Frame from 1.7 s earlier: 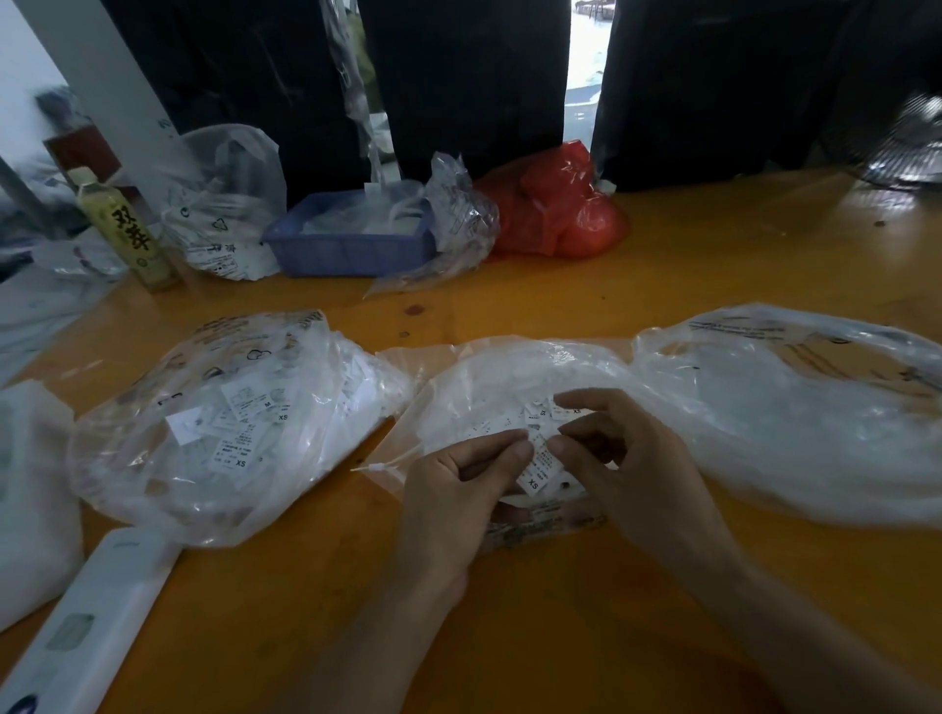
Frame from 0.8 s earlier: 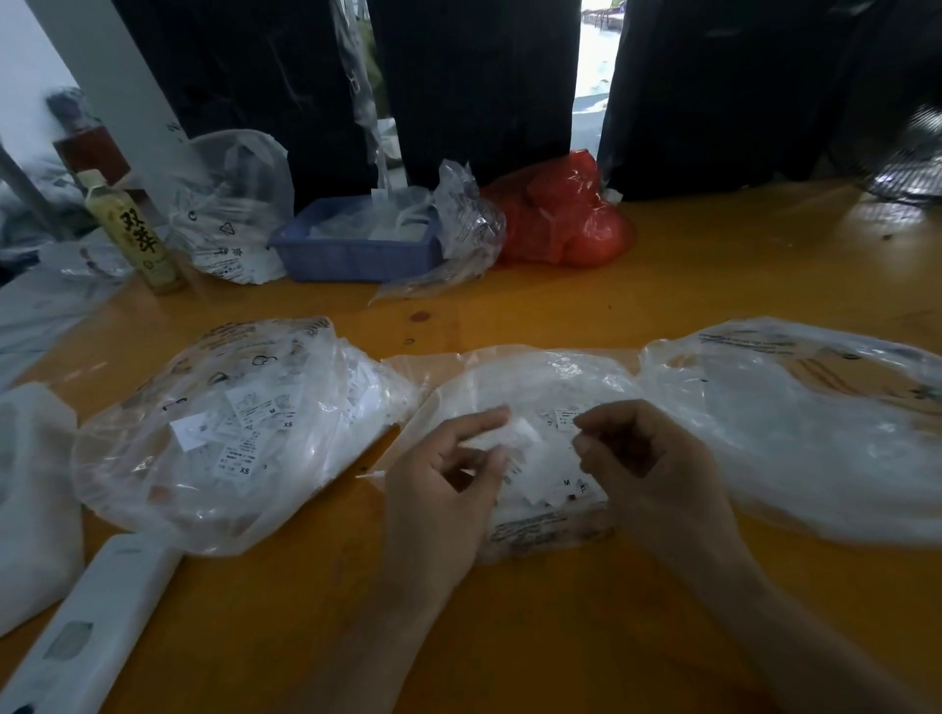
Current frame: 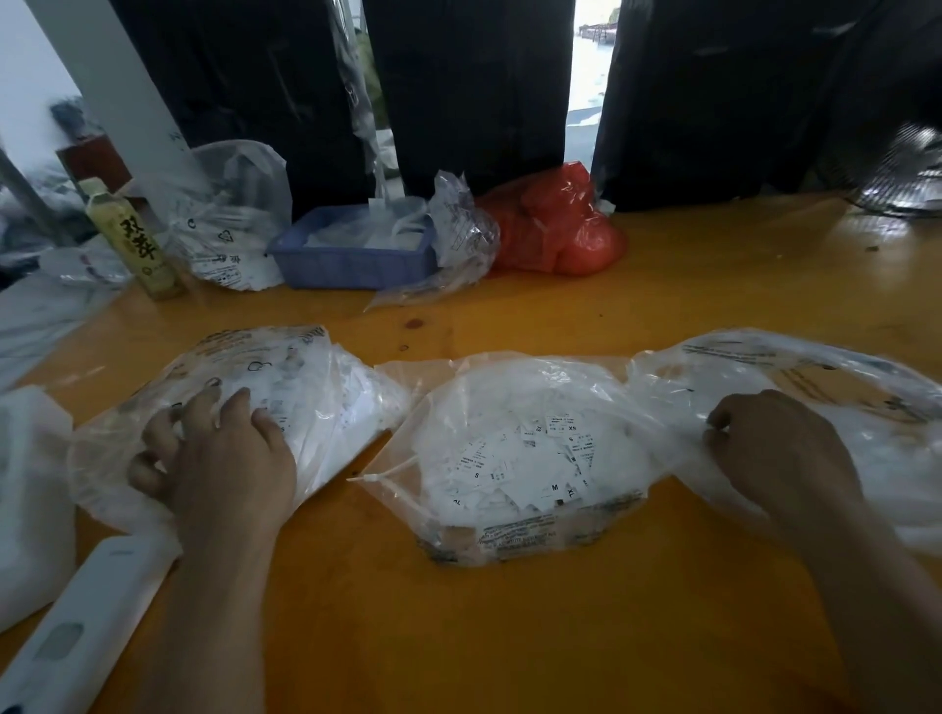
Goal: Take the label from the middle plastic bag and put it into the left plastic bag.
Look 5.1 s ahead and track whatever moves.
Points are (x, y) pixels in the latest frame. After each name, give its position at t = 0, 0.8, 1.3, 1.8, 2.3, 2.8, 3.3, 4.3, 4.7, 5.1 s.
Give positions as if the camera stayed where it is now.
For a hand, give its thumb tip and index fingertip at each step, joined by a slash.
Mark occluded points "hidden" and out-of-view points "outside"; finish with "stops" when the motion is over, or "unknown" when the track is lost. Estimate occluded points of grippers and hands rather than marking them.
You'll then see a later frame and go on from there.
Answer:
white printed label: (586, 437) hidden hidden hidden hidden (563, 424) (578, 431) (542, 460) (535, 494) (543, 462)
small clear pouch: hidden (546, 461) (520, 472) (493, 458) (497, 451) (511, 446) (532, 460) (530, 472) (532, 494) (540, 464)
left hand: (254, 415)/(242, 399) (541, 464)/(537, 445) (521, 436)/(524, 446) (489, 438)/(490, 430) (490, 449)/(490, 429) (496, 443)/(502, 429) (532, 461)/(529, 442) (530, 468)/(525, 440) (532, 464)/(531, 438) (528, 473)/(519, 431)
right hand: (723, 422)/(717, 427) (569, 444)/(546, 439) (535, 474)/(532, 480) (527, 478)/(544, 437) (572, 450)/(559, 428) (583, 434)/(599, 400) (582, 439)/(580, 424) (556, 466)/(557, 454) (547, 470)/(545, 459) (567, 448)/(567, 437)

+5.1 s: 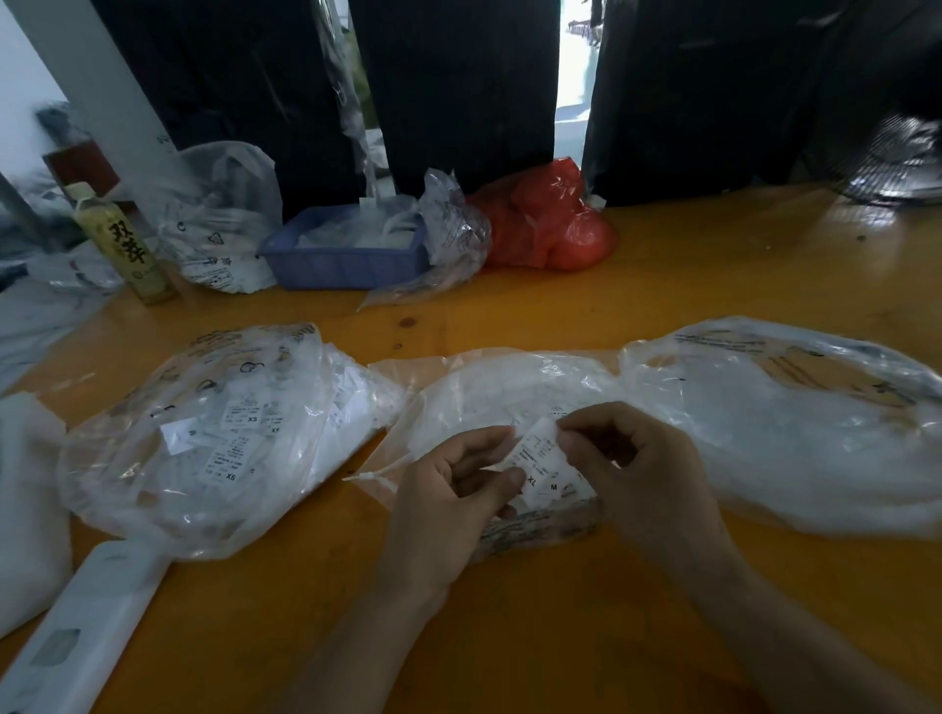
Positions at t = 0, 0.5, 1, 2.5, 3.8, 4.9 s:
white printed label: (536, 455) (371, 372) hidden hidden hidden hidden
white printed label: hidden hidden hidden hidden (606, 411) (532, 463)
small clear pouch: (533, 458) (371, 372) hidden hidden hidden hidden
small clear pouch: hidden hidden hidden (491, 444) (529, 459) (522, 468)
left hand: (521, 467)/(512, 425) (358, 390)/(365, 372) (243, 421)/(238, 403) (492, 441)/(490, 439) (529, 451)/(532, 440) (519, 456)/(510, 435)
right hand: (560, 441)/(559, 430) (651, 377)/(646, 369) (748, 402)/(730, 412) (554, 442)/(546, 427) (600, 418)/(594, 401) (527, 465)/(530, 466)

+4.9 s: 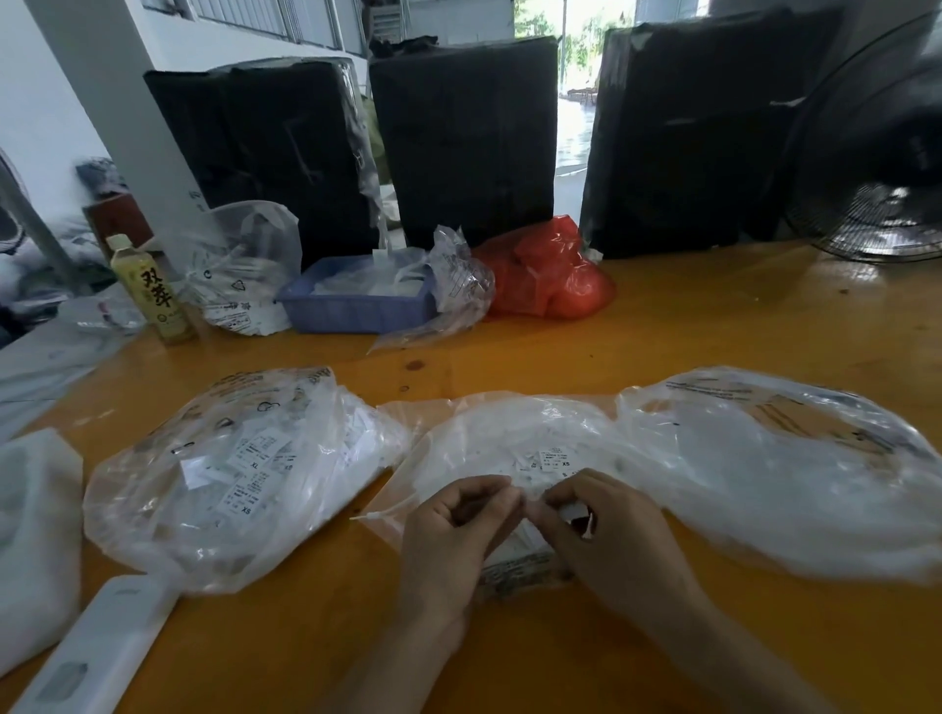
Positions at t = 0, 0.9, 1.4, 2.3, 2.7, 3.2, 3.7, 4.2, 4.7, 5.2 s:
left hand: (520, 496)/(512, 476) (524, 492)/(520, 481) (517, 491)/(512, 473) (239, 464)/(250, 438) (264, 451)/(250, 438) (422, 433)/(440, 436) (542, 490)/(527, 449) (523, 482)/(538, 476) (533, 499)/(543, 491) (477, 476)/(479, 481)
right hand: (528, 505)/(531, 506) (558, 492)/(547, 482) (550, 488)/(556, 471) (728, 454)/(729, 438) (733, 461)/(724, 449) (743, 410)/(734, 402) (594, 458)/(598, 431) (651, 427)/(655, 411) (628, 425)/(625, 413) (556, 511)/(536, 479)

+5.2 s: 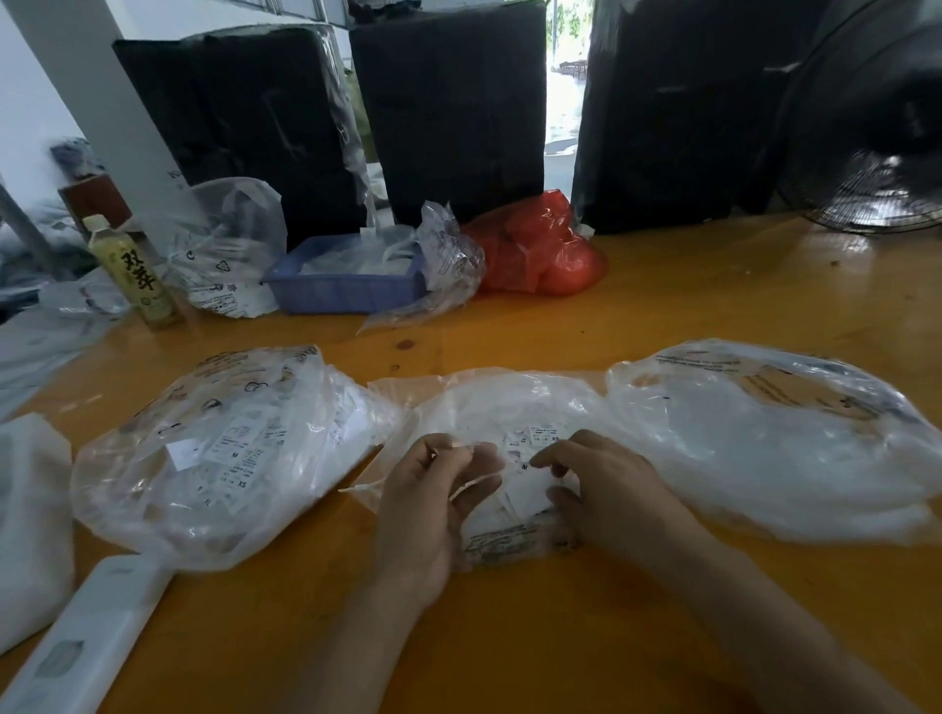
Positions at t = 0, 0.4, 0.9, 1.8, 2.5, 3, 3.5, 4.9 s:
white printed label: hidden (556, 457) (567, 427) (560, 439) (559, 436) (536, 466) (527, 482) hidden
small clear pouch: (468, 461) (489, 460) (500, 462) (517, 475) (527, 469) (524, 473) (527, 482) hidden
left hand: (467, 450)/(468, 454) (479, 448)/(493, 443) (485, 448)/(500, 445) (505, 458)/(516, 446) (508, 471)/(516, 451) (504, 463)/(515, 445) (507, 458)/(519, 446) (250, 442)/(243, 428)
right hand: (546, 483)/(526, 452) (554, 452)/(549, 460) (573, 436)/(574, 440) (565, 444)/(556, 439) (564, 438)/(564, 435) (558, 459)/(549, 455) (543, 465)/(534, 448) (688, 420)/(693, 423)

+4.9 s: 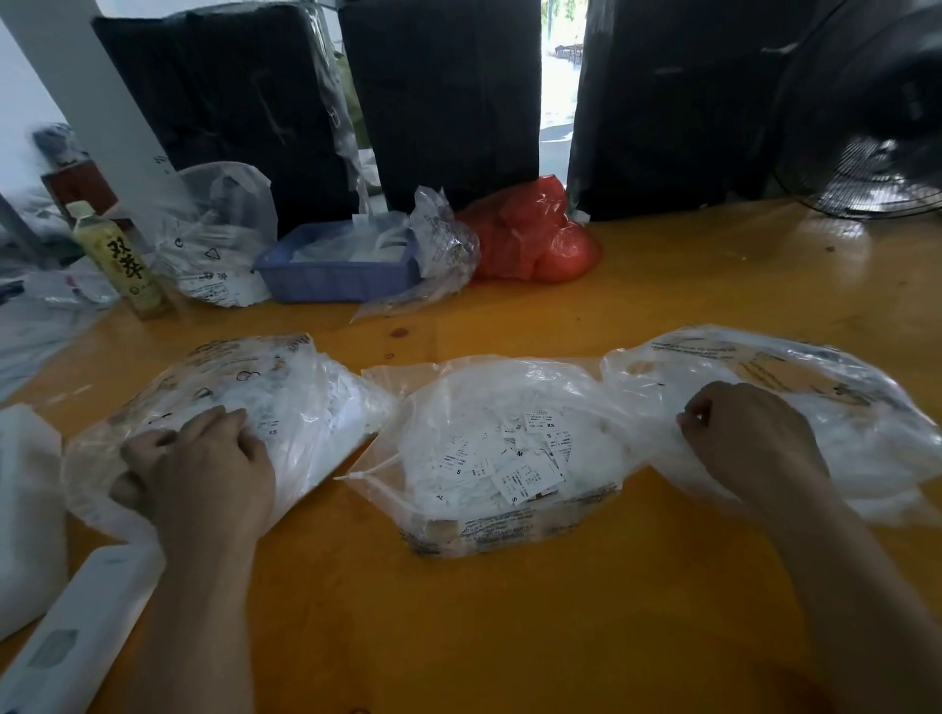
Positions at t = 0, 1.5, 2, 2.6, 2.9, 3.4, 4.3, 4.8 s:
white printed label: hidden hidden hidden hidden (537, 475) (559, 423) (557, 426) (549, 434)
small clear pouch: hidden hidden (520, 449) (460, 438) (464, 440) (495, 449) (523, 463) (527, 458)
left hand: (243, 430)/(236, 417) (539, 480)/(548, 460) (493, 434)/(506, 434) (477, 437)/(481, 436) (468, 434)/(482, 435) (491, 444)/(493, 438) (515, 453)/(516, 438) (515, 456)/(517, 439)
right hand: (682, 406)/(688, 408) (612, 380)/(616, 380) (536, 440)/(543, 446) (534, 460)/(522, 439) (528, 465)/(526, 457) (556, 426)/(563, 435) (545, 431)/(543, 426) (545, 436)/(541, 429)

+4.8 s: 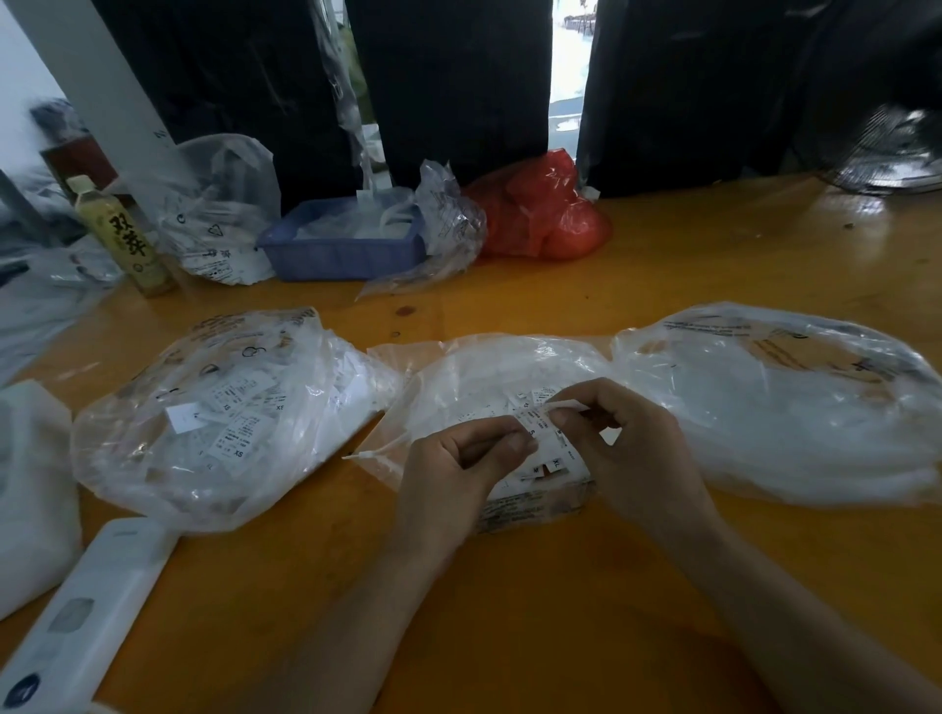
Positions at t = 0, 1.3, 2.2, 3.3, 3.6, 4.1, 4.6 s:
white printed label: (558, 411) (536, 436) (495, 417) hidden hidden (180, 414) (180, 414)
small clear pouch: (536, 434) (532, 439) (495, 418) hidden hidden hidden hidden
small clear pouch: hidden hidden hidden hidden hidden (557, 416) (527, 438)
left hand: (524, 432)/(525, 416) (512, 428)/(517, 420) (484, 418)/(487, 379) (249, 379)/(228, 360) (236, 357)/(233, 359) (554, 427)/(540, 382) (528, 434)/(527, 425)
right hand: (554, 413)/(550, 406) (551, 422)/(536, 401) (564, 409)/(563, 393) (742, 372)/(724, 390) (755, 339)/(746, 343) (571, 406)/(562, 393) (533, 435)/(530, 434)

